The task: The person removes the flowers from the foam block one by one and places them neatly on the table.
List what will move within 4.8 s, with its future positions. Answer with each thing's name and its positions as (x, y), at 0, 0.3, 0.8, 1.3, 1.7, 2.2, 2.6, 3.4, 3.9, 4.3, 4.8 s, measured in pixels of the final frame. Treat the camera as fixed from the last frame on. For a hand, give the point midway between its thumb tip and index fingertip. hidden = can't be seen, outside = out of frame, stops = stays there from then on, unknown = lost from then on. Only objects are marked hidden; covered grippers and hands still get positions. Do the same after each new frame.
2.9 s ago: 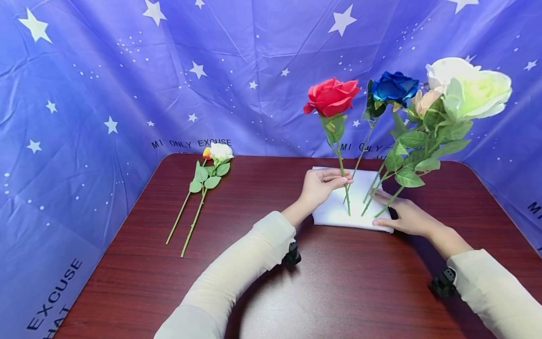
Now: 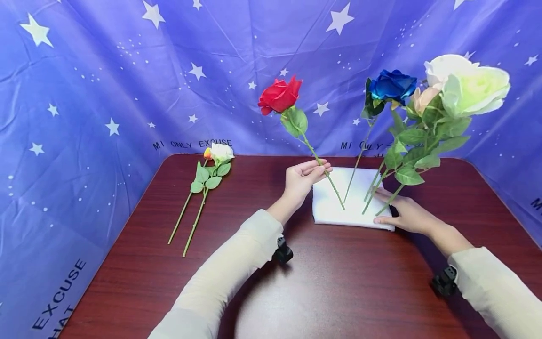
red artificial rose: (300, 129) (295, 131) (299, 143) (283, 154) (272, 162) (249, 170) (238, 173) (233, 177) (230, 177) stops
left hand: (330, 164) (322, 169) (311, 182) (290, 192) (275, 198) (251, 202) (239, 200) (233, 201) (226, 200) (223, 196) (249, 181)

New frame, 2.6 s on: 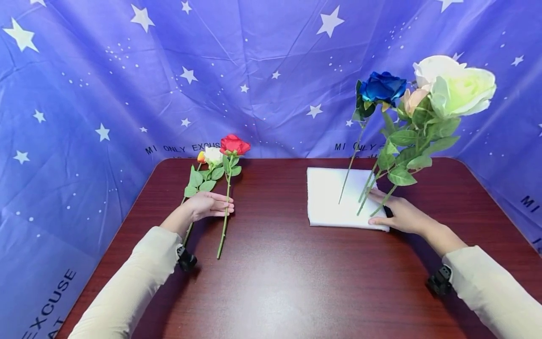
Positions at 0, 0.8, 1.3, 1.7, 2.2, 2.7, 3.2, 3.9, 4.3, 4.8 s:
blue artificial rose: (363, 128) (363, 128) (363, 128) (363, 128) (363, 128) (363, 128) (363, 128) (363, 128) (360, 128) (349, 129)
left hand: (233, 204) (227, 204) (220, 204) (217, 200) (243, 184) (290, 171) (329, 168) (353, 171) (354, 171) (348, 170)

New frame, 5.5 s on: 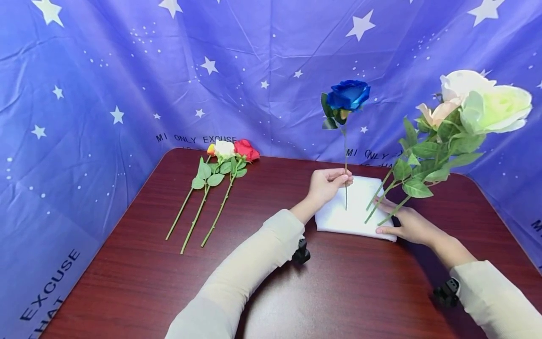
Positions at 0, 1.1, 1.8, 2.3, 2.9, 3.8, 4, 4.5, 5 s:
blue artificial rose: (346, 133) (349, 132) (331, 133) (340, 133) (332, 132) (349, 129) (341, 129) (331, 133) (328, 152)
left hand: (355, 175) (353, 175) (346, 172) (350, 174) (349, 170) (353, 171) (350, 168) (342, 171) (330, 190)

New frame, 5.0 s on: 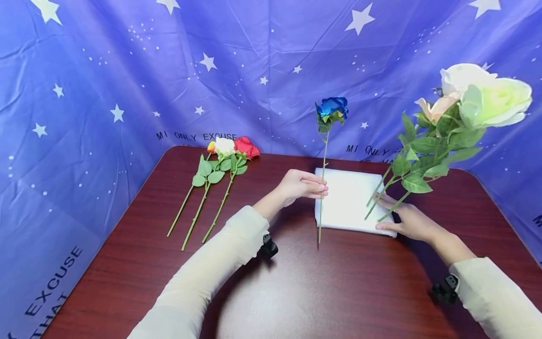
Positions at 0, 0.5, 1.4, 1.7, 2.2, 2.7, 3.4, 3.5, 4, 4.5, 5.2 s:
blue artificial rose: (326, 149) (305, 165) (257, 178) (251, 178) stops
peach artificial rose: (418, 144) (418, 144) (418, 144) (418, 144) (418, 144) (418, 144) (418, 144) (418, 144) (418, 144) (418, 143) (373, 147)
left hand: (330, 187) (306, 199) (256, 203) (250, 200) (251, 197) (247, 194) (296, 166) (309, 167) (375, 186) (395, 188) (376, 188)

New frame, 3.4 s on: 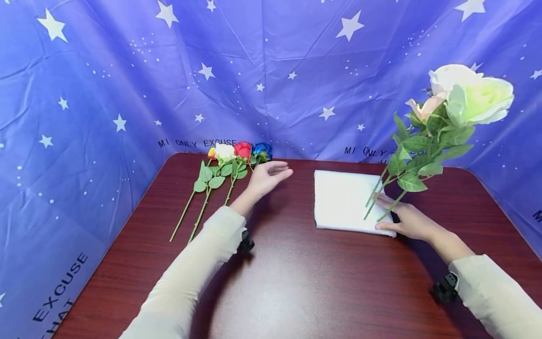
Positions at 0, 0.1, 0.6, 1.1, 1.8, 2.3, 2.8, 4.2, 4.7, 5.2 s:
peach artificial rose: (411, 143) (411, 143) (411, 143) (411, 143) (367, 147) (365, 147) (351, 145) (311, 145) (312, 151) (310, 163)
left hand: (294, 169) (307, 169) (372, 186) (391, 188) (373, 188) (372, 186) (366, 183) (324, 174) (321, 183) (313, 192)

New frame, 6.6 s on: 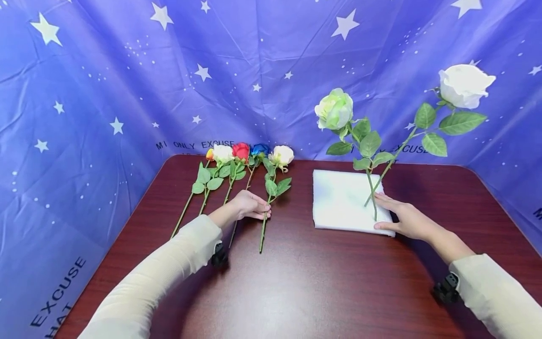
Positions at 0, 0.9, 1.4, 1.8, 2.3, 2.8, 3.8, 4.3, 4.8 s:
pale green artificial rose: (358, 143) (358, 143) (358, 143) (358, 143) (358, 143) (356, 143) (355, 148) (317, 134) (287, 139)
left hand: (273, 210) (270, 204) (288, 184) (326, 173) (366, 177) (382, 181) (377, 180) (343, 164) (310, 172)

